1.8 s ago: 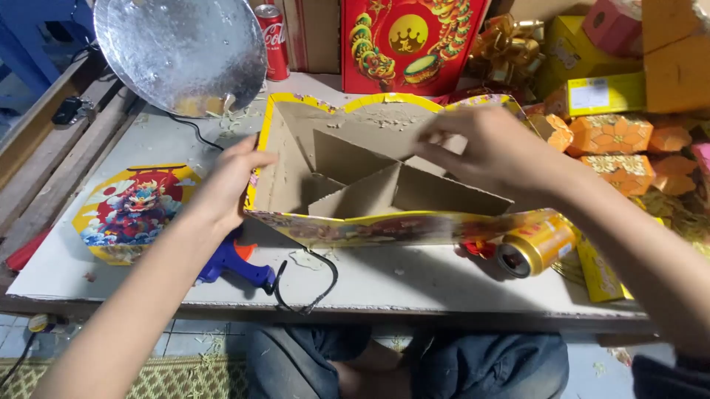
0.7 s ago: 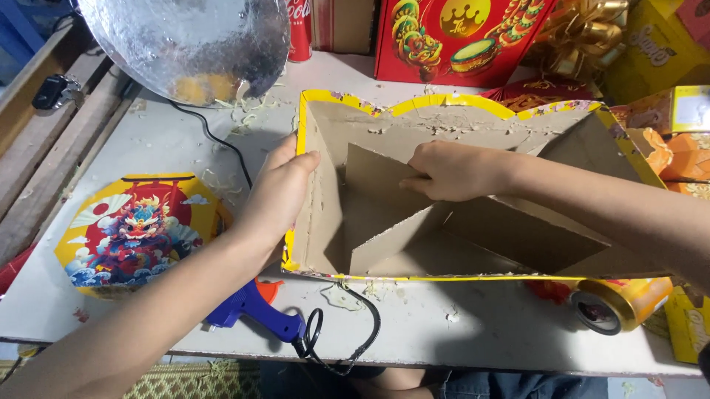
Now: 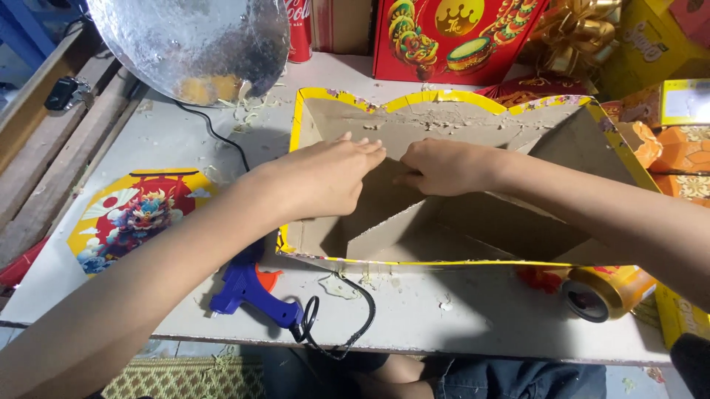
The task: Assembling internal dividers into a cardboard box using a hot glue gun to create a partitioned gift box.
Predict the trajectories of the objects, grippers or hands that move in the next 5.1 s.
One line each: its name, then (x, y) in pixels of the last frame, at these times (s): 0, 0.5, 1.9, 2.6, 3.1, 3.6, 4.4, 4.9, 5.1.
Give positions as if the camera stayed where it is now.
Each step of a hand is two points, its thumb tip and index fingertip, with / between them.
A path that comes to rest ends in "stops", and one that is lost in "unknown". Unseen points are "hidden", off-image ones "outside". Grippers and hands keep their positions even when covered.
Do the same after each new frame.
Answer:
X-shaped cardboard divider: (430, 208) (450, 195) (444, 199) (439, 196) (441, 198) (434, 195) (443, 199) stops
left hand: (348, 177)/(380, 152) (341, 173)/(365, 169) (328, 178)/(363, 155) (397, 205)/(387, 204) (402, 198)/(387, 206) (400, 192)/(385, 208) (395, 212)/(376, 222) (421, 203)/(403, 200) (424, 200)/(412, 193)
right hand: (405, 180)/(417, 180) (463, 140)/(507, 147) (544, 235)/(541, 236) (532, 239)/(529, 218) (508, 218)/(524, 228) (496, 159)/(483, 162) (504, 159)/(505, 168) stops

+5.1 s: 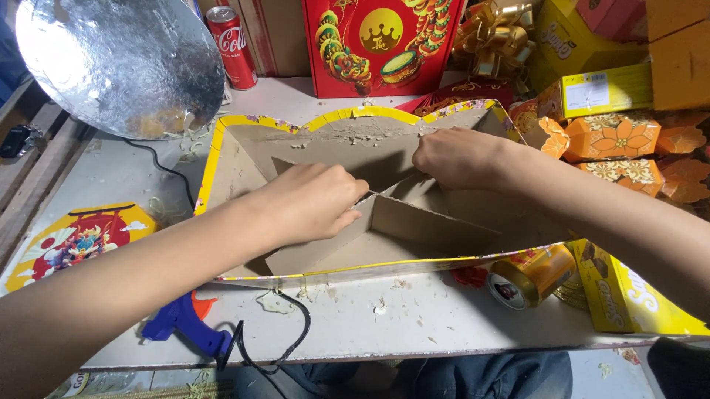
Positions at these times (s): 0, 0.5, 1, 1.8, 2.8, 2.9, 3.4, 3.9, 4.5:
left hand: (352, 211)/(342, 205) (336, 207)/(344, 207) (347, 203)/(335, 221) (123, 134)/(144, 133) (318, 206)/(318, 212) (294, 206)/(287, 214) (259, 173)/(262, 175) (321, 219)/(310, 230) (322, 219)/(310, 232)

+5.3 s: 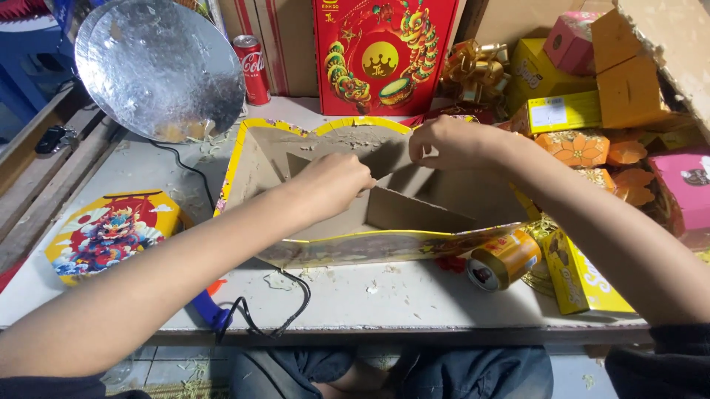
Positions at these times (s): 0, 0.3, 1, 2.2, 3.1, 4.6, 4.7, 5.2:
left hand: (358, 193)/(357, 194) (355, 190)/(358, 197) (347, 190)/(358, 199) (346, 188)/(357, 200) (333, 158)/(362, 148) (336, 171)/(340, 174) (324, 158)/(329, 161) (242, 73)/(242, 74)
right hand: (427, 165)/(418, 159) (419, 163)/(422, 160) (421, 168)/(426, 168) (418, 167)/(402, 148) (462, 85)/(458, 80) (391, 192)/(381, 190) (391, 194)/(381, 191) (403, 188)/(373, 186)

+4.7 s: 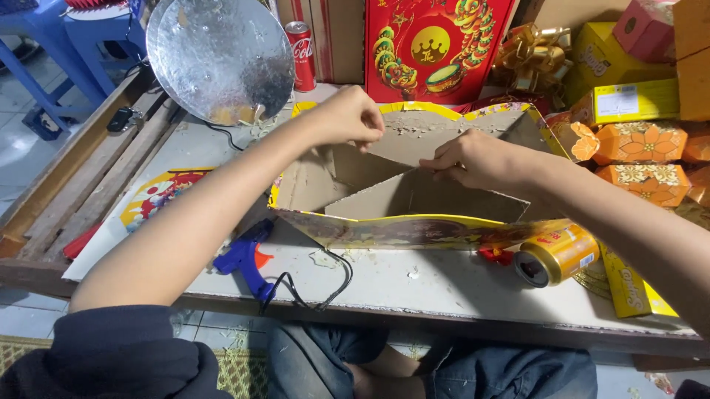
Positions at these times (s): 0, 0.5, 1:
left hand: (374, 137)/(379, 141) (297, 52)/(296, 52) (346, 145)/(347, 145)

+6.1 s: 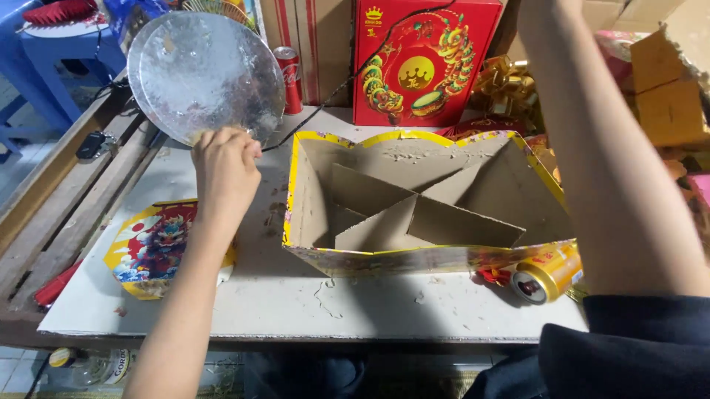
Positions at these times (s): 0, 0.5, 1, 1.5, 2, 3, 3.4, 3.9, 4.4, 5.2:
yellow-rimmed cardboard gift box: (419, 203) (415, 199) (379, 227) (378, 235) stops
X-shaped cardboard divider: (416, 208) (416, 208) (416, 208) (374, 236) stops
blue hot glue gun: hidden (613, 14) (588, 68) (468, 104) (437, 163) (422, 175) stops
left hand: (259, 143)/(258, 158) (294, 204)/(298, 212) (236, 209)/(215, 209) (352, 239)/(357, 220) (356, 228)/(366, 217) (353, 236)/(364, 229) stops

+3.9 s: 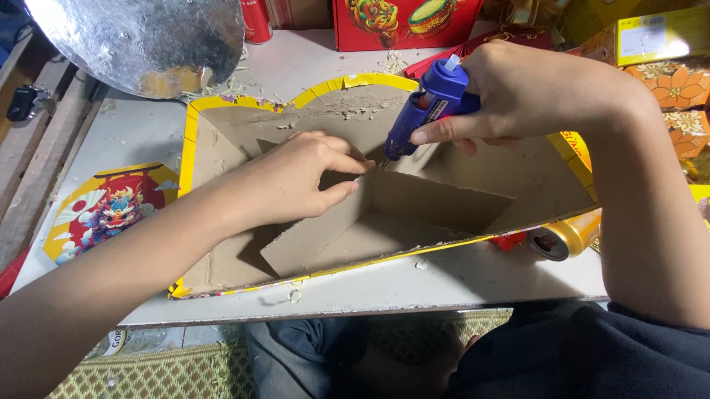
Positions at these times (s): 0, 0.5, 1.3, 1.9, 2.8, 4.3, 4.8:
right hand: (426, 149)/(484, 147) (431, 150)/(489, 146) (429, 152)/(489, 153) (433, 149)/(503, 140) (435, 155)/(498, 144) (446, 149)/(493, 142) (439, 157)/(494, 149)

